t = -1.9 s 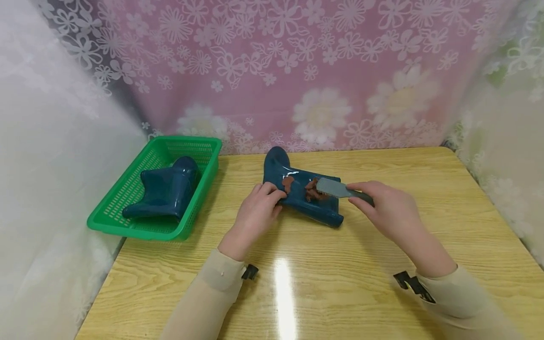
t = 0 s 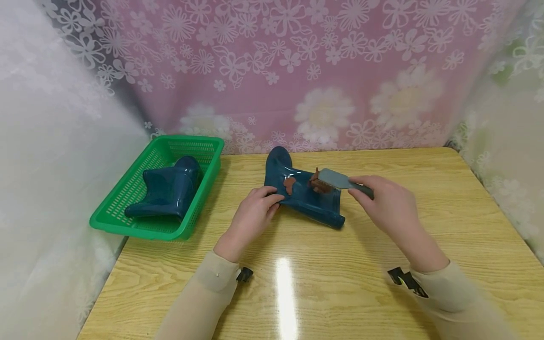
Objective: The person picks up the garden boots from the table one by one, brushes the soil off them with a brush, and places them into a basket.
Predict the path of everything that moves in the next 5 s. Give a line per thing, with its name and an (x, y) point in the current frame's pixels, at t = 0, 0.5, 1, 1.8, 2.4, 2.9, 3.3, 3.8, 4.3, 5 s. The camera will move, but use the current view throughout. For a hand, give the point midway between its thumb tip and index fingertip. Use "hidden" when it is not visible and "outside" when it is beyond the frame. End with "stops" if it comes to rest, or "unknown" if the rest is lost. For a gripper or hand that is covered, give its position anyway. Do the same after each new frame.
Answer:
grey-blue scrubbing brush: (347, 183) (352, 183) (347, 171) (308, 186) (317, 179) (309, 187) (322, 184) (331, 177) (311, 182) (332, 177)
large brown soil clump: (320, 184) (321, 183) (329, 173) (326, 163) stops
small brown soil piece: (290, 184) (290, 184) (290, 184) (290, 184) (290, 184) (293, 184) (295, 183) (299, 179) (305, 179) (314, 180)
right hand: (353, 187) (360, 186) (354, 173) (314, 189) (324, 182) (315, 190) (329, 187) (338, 179) (318, 185) (339, 179)

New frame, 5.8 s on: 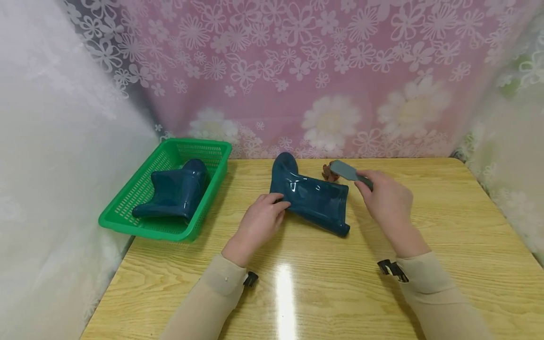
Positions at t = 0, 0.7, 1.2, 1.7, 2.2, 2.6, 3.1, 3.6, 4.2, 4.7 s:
grey-blue scrubbing brush: (354, 176) (361, 169) (376, 170) (397, 178) (416, 197) (421, 213) (423, 218) (423, 224) (420, 215) hidden
large brown soil clump: (331, 172) (334, 171) (350, 173) (369, 175) (375, 180) stops
left hand: (293, 208) (293, 208) (293, 207) (297, 205) (297, 206) (298, 205) (295, 193) (294, 190) (293, 194) (296, 195)
right hand: (361, 177) (367, 170) (382, 172) (405, 183) (423, 210) (434, 217) (431, 224) (432, 229) (422, 221) (398, 208)

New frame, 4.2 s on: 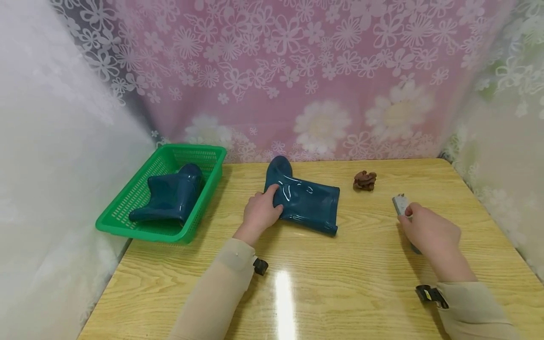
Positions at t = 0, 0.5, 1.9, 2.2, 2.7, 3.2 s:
dark teal rubber boot: (300, 199) (300, 200) (235, 173) (200, 165) (178, 170) (178, 184)
grey-blue scrubbing brush: (405, 212) hidden (407, 224) stops
left hand: (285, 195) (288, 197) (222, 165) (186, 157) (157, 160) (160, 179)
right hand: (409, 219) (385, 207) (294, 198) (284, 200) (281, 199) (269, 201)

